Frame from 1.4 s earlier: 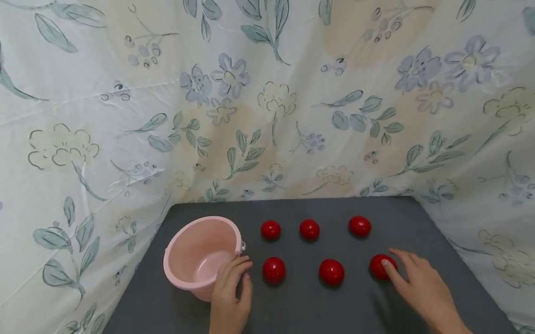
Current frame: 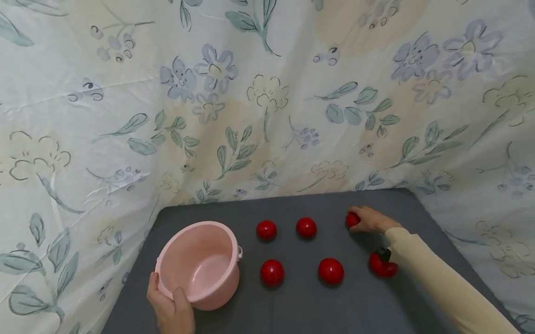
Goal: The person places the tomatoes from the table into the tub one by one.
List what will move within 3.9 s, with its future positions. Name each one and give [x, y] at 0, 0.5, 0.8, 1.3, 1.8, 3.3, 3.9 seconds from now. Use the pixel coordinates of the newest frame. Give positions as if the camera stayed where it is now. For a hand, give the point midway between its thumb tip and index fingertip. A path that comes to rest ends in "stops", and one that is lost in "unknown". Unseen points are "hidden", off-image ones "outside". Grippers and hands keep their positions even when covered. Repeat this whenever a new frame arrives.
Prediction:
red tomato: [355, 220] [355, 221] [354, 221] [357, 219] [362, 187] [240, 190] [206, 260]
left hand: [161, 282] [162, 283] [163, 280] [167, 278] [170, 278] [164, 271] [164, 269]
right hand: [354, 222] [352, 222] [352, 221] [355, 219] [360, 189] [234, 194] [205, 268]

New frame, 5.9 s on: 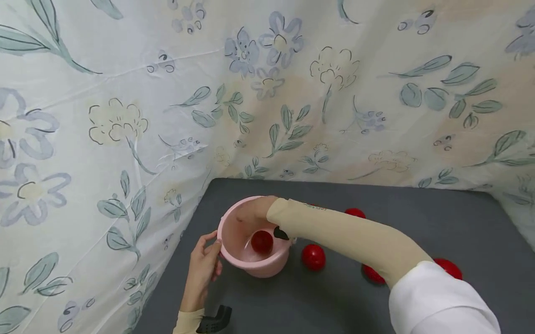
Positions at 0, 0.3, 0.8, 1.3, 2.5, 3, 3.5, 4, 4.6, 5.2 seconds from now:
red tomato: [354, 216] [354, 216] [354, 216] [354, 216] [355, 218] [355, 216] [364, 183] [373, 142] [339, 158] [292, 170]
right hand: [235, 228] [244, 194] [353, 160] [368, 184] [352, 220] [353, 218] [361, 186] [371, 147] [338, 162] [288, 174]

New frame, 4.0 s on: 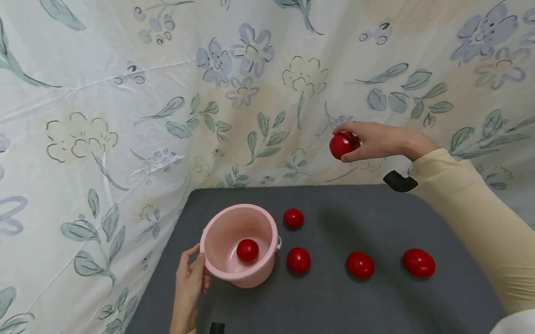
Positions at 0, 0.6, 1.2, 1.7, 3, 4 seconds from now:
red tomato: [343, 146] [313, 161] [270, 175] [239, 195] [223, 248] [233, 257]
right hand: [341, 150] [312, 165] [265, 179] [236, 202] [223, 261] [213, 245]

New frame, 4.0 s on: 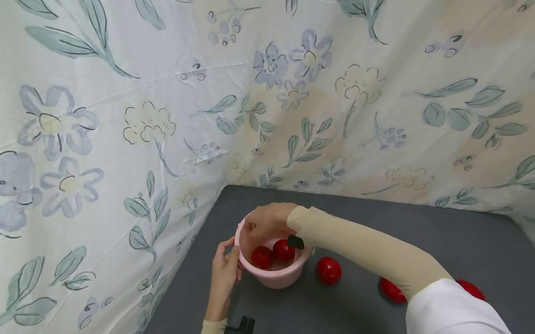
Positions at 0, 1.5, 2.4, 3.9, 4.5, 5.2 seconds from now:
red tomato: [325, 226] [325, 226] [325, 226] [326, 195] [320, 163] [282, 165]
right hand: [251, 241] [318, 174] [316, 211] [323, 197] [315, 166] [278, 169]

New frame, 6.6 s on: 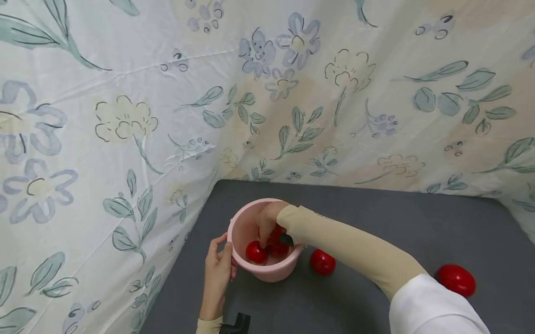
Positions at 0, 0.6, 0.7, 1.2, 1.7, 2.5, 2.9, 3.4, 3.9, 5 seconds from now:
red tomato: [272, 234] [265, 234] [263, 235] [260, 235] [267, 238] stops
red tomato: [456, 280] [456, 280] [456, 280] [456, 280] [456, 280] [456, 280] [456, 280] [456, 280] [461, 268] [470, 239]
right hand: [265, 246] [264, 246] [264, 246] [263, 242] [242, 201] [358, 180] [426, 176] [447, 224] [446, 259] [460, 236]

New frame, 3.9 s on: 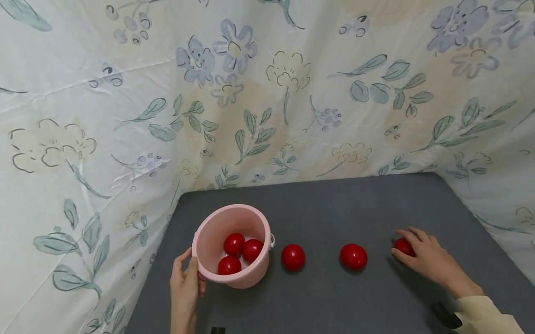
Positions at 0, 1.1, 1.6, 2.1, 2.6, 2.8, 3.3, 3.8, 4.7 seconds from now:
red tomato: [406, 248] [410, 220] [453, 160] [416, 161] [336, 171] [311, 172] [255, 186] [227, 229] [241, 253]
right hand: [397, 242] [406, 219] [445, 157] [408, 158] [331, 172] [305, 176] [249, 190] [223, 237] [242, 262]

